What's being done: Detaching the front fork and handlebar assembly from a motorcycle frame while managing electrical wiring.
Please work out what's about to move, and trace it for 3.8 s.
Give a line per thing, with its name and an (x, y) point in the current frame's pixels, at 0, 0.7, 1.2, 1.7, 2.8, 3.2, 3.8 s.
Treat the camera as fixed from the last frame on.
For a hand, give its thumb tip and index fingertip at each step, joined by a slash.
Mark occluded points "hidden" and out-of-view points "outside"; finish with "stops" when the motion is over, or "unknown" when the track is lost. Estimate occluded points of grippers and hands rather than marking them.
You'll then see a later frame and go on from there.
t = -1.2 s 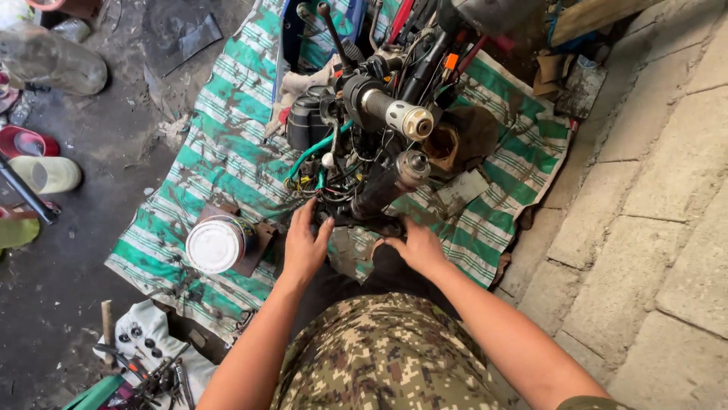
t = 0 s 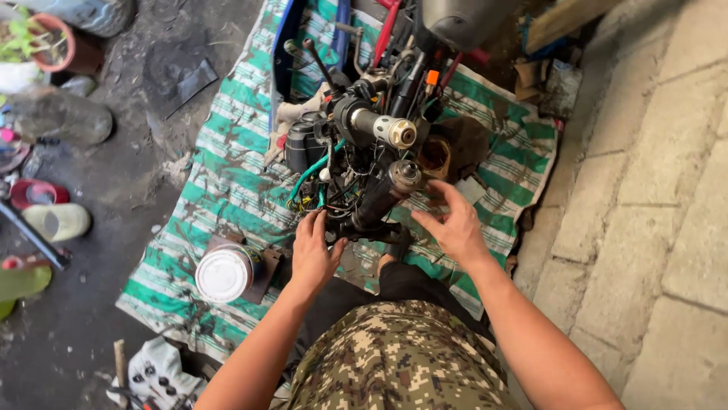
left hand: (345, 240)/(324, 211) (352, 261)/(318, 233) (279, 393)/(273, 395) (343, 259)/(329, 236) (398, 229)/(340, 184) (280, 376)/(271, 371) outside
right hand: (413, 212)/(431, 184) (402, 180)/(409, 153) (412, 174)/(409, 154) (420, 209)/(420, 160) (456, 195)/(444, 169) (346, 285)/(328, 277) outside

